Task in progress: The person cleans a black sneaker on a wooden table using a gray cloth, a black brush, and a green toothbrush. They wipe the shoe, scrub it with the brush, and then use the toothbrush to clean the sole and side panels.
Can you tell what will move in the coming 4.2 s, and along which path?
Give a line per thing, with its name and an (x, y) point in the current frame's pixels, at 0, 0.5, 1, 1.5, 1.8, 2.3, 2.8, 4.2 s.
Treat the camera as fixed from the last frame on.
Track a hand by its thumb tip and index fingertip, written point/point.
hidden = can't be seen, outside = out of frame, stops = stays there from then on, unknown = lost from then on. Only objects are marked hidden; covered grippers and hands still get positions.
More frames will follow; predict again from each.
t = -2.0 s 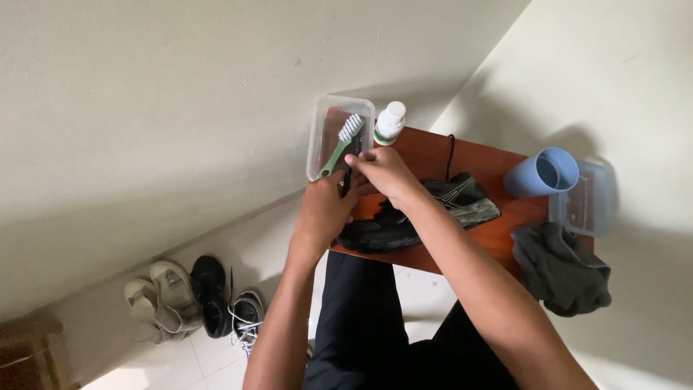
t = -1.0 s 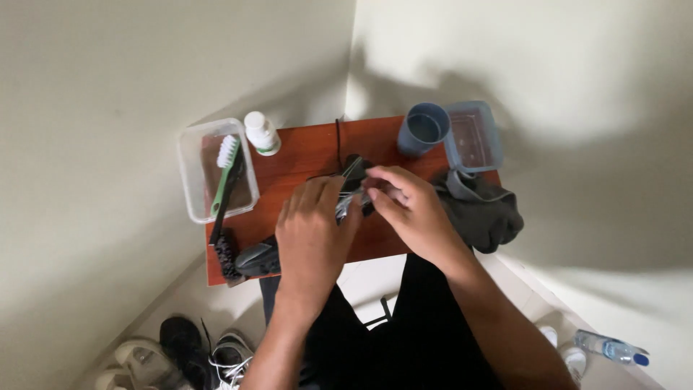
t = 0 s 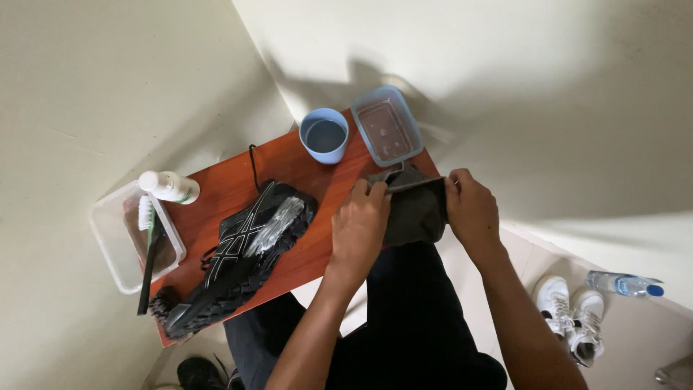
black sneaker with white stripes: (245, 256) (245, 256) (245, 256) (235, 258) (230, 258) (225, 264) (218, 264) (209, 270)
gray cloth: (414, 208) (406, 209) (385, 216) (367, 208) (370, 205) (361, 208) (342, 218) (356, 208)
left hand: (386, 200)/(382, 192) (366, 200)/(356, 198) (307, 292)/(287, 276) (248, 290)/(218, 263) (249, 291)/(221, 264) (248, 291)/(215, 263) (248, 293)/(209, 261) (247, 289)/(209, 261)
right hand: (449, 179)/(449, 183) (440, 180)/(429, 172) (397, 230)/(404, 214) (296, 227)/(304, 216) (312, 220)/(324, 219) (295, 233)/(303, 228) (268, 268)/(275, 265) (303, 229)/(313, 198)

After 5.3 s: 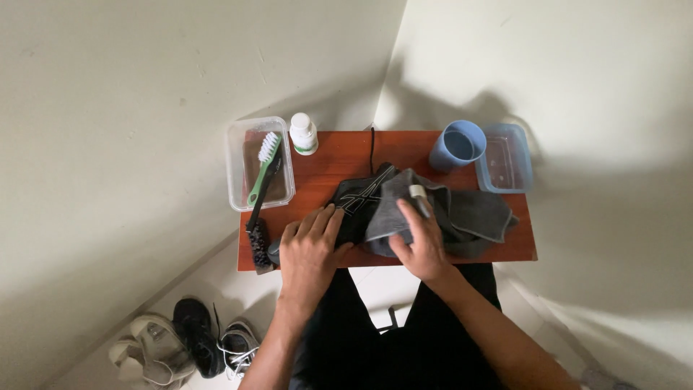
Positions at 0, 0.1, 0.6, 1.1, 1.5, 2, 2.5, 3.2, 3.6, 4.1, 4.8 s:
black sneaker with white stripes: (349, 211) (351, 213) (356, 219) (367, 216) (363, 216) (349, 221) (349, 221) (341, 216) (348, 214) stops
gray cloth: (442, 217) (444, 218) (455, 220) (452, 218) (449, 219) (456, 219) (454, 220) (432, 222) (455, 231) (463, 229) (517, 225)
left hand: (346, 247)/(341, 212) (347, 246)/(343, 212) (347, 247)/(343, 212) (359, 239)/(359, 197) (355, 236)/(357, 197) (407, 241)/(397, 211) (430, 267)/(424, 244) (345, 238)/(334, 219) (386, 251)/(380, 237) (461, 260)/(475, 245) (509, 256)/(525, 231)
right hand: (394, 232)/(400, 201) (401, 229)/(422, 199) (433, 216)/(433, 194) (410, 219)/(403, 201) (396, 224)/(385, 211) (472, 214)/(483, 214) (456, 192)/(456, 179) (362, 239)/(353, 225) (503, 219)/(495, 206) (480, 237)/(490, 222) (518, 225)/(521, 216)

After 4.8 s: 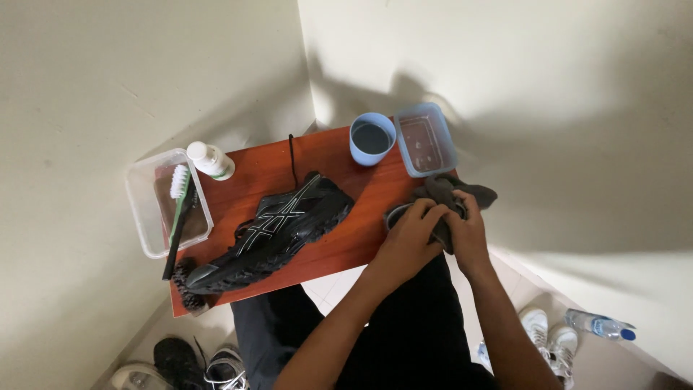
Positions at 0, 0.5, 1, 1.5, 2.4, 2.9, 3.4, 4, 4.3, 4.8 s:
gray cloth: (444, 204) (432, 203) (428, 204) (424, 205) (428, 214) stops
black toothbrush: (177, 236) (177, 236) (177, 236) (177, 236) (177, 236) (171, 233) (165, 241) (265, 201) (388, 181) (439, 158)
left hand: (438, 239)/(447, 211) (416, 253)/(422, 213) (404, 253)/(415, 222) (402, 260)/(413, 223) (231, 264)/(205, 244) (183, 269)/(164, 273) (186, 270)/(174, 284) (272, 242)/(261, 226) (364, 209)/(361, 190) (406, 175)/(407, 159)
right hand: (446, 203)/(451, 191) (421, 220)/(445, 195) (419, 220)/(443, 201) (417, 226)/(448, 201) (239, 235)/(236, 225) (154, 255)/(168, 237) (143, 259)/(154, 255) (289, 218)/(277, 206) (400, 206)/(399, 191) (444, 167)/(447, 159)

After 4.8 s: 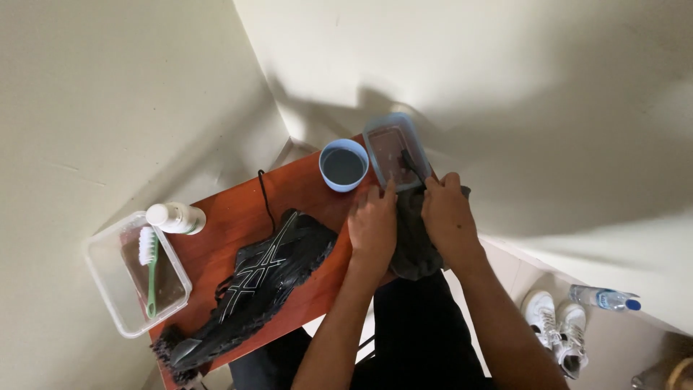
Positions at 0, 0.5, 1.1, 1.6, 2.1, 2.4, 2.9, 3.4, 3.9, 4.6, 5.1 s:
black sneaker with white stripes: (260, 286) (260, 286) (260, 286) (260, 286) (260, 286) (260, 286) (260, 286) (264, 292) (273, 294) (275, 300) (286, 299)
black toothbrush: (422, 177) (418, 161) (407, 155) (426, 188) (436, 188) (424, 186) (440, 179) (384, 238) (411, 220) (398, 252) (419, 224)
blue rectangular plastic container: (396, 153) (393, 154) (397, 156) (403, 155) (410, 158) (407, 155) (395, 162) stops
left hand: (392, 200)/(389, 183) (390, 199)/(387, 202) (390, 201)/(388, 204) (394, 202)/(391, 202) (393, 203)/(390, 207) (395, 201)/(391, 206) (399, 221)/(381, 187) (321, 279)/(285, 227) (329, 318)/(271, 265) (358, 308)/(305, 255) (359, 300)/(308, 249)
right hand: (429, 187)/(431, 177) (422, 183)/(428, 161) (415, 171)/(418, 164) (445, 203)/(442, 203) (453, 208)/(450, 207) (435, 189)/(429, 190) (451, 188)/(440, 185) (398, 253)/(385, 255) (411, 244)/(399, 216) (342, 287)/(390, 277) (368, 240)/(410, 232)

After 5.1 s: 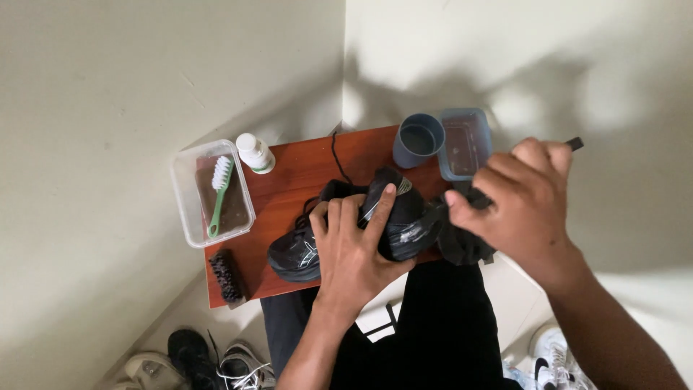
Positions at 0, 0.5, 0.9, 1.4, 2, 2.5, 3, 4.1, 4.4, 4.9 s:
black sneaker with white stripes: (360, 227) (365, 223) (366, 219) (371, 212) (380, 218) (368, 220) (365, 220) (373, 224) (368, 220) (349, 224)
black toothbrush: (496, 188) (481, 212) (500, 207) (520, 202) (513, 195) (498, 190) (503, 187) (496, 204) (495, 192) (463, 205)
left hand: (416, 251)/(392, 185) (422, 249)/(403, 186) (417, 247)/(400, 178) (419, 242)/(396, 171) (432, 256)/(408, 194) (417, 249)/(398, 180) (418, 242)/(394, 175) (422, 271)/(388, 202) (416, 254)/(396, 196) (405, 241)/(392, 181)
right hand: (449, 190)/(486, 194) (438, 218)/(473, 221) (452, 211)/(480, 209) (466, 203)/(503, 208) (463, 193)/(499, 206) (449, 186)/(489, 196) (465, 181)/(492, 198) (459, 205)/(485, 210) (451, 188)/(482, 199) (424, 208)/(456, 221)

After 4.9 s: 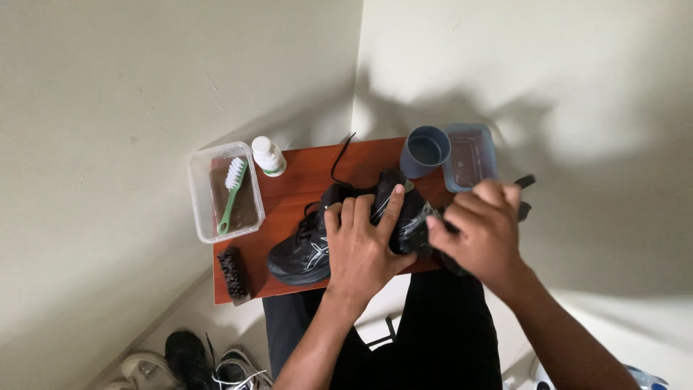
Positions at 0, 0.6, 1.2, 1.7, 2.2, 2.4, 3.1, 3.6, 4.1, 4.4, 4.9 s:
black sneaker with white stripes: (357, 227) (359, 227) (373, 222) (370, 219) (372, 223) (370, 228) (369, 227) (375, 221) (371, 238) (369, 243) (371, 247)
black toothbrush: (468, 214) (485, 210) (471, 203) (468, 198) (479, 185) (482, 187) (474, 222) (500, 215) (469, 224) (468, 224) (459, 229)
left hand: (410, 247)/(401, 188) (402, 245)/(384, 179) (414, 253)/(379, 186) (410, 250)/(361, 182) (420, 260)/(379, 191) (418, 258)/(385, 195) (419, 245)/(401, 192) (419, 245)/(392, 188) (414, 278)/(378, 213) (414, 275)/(381, 220) (411, 294)/(373, 235)
right hand: (430, 216)/(460, 231) (450, 206)/(480, 220) (441, 199)/(472, 215) (434, 197)/(466, 211) (441, 177)/(478, 187) (442, 177)/(476, 193) (431, 226)/(467, 241) (467, 212)/(497, 227) (435, 221)/(472, 240) (427, 224)/(466, 239) (433, 220)/(467, 237)

